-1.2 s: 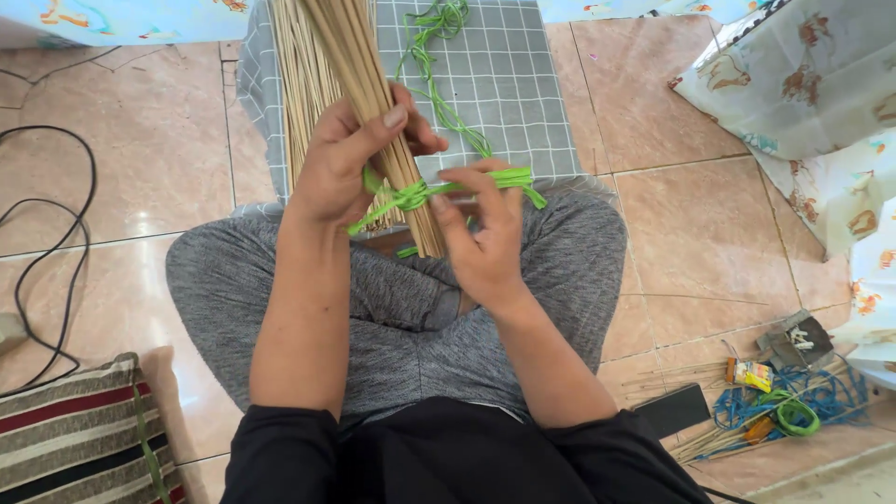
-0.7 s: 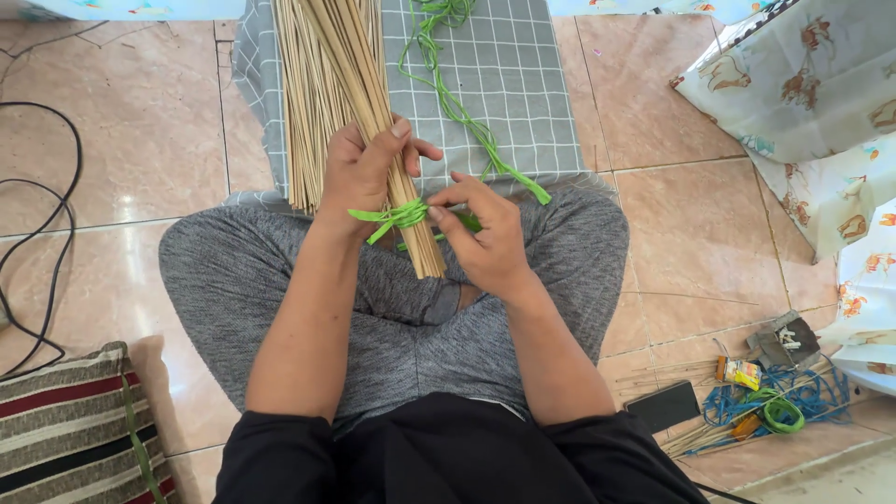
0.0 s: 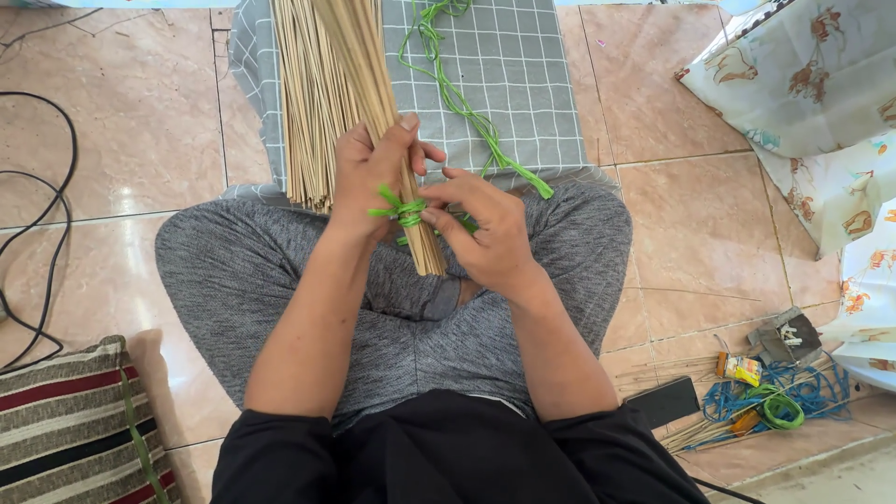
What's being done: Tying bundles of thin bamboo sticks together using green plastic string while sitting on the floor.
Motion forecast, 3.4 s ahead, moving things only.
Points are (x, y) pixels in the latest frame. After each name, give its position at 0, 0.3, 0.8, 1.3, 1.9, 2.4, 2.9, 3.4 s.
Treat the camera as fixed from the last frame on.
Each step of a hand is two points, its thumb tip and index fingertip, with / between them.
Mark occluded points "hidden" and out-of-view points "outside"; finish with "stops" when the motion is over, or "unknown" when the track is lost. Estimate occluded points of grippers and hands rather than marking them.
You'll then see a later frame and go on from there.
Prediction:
slim bundle of bamboo sticks: (367, 70) (355, 75) (324, 63) (338, 18) (100, 54) (88, 43) (124, 11) (411, 74)
green plastic string: (414, 213) (411, 206) (441, 216) (449, 253) (549, 215) (567, 235) (502, 135) (478, 147)
left hand: (409, 114)/(414, 141) (393, 109)/(398, 140) (363, 97)/(376, 130) (421, 103)/(437, 149) (216, 58)/(240, 91) (209, 65)/(232, 92) (296, 109)/(312, 126) (416, 202)/(415, 219)
right hand: (425, 204)/(422, 191) (435, 195)/(430, 195) (556, 141)/(513, 182) (431, 211)/(417, 199) (571, 214)/(569, 227) (610, 98)/(607, 117) (512, 111)/(530, 77) (521, 130)/(563, 101)

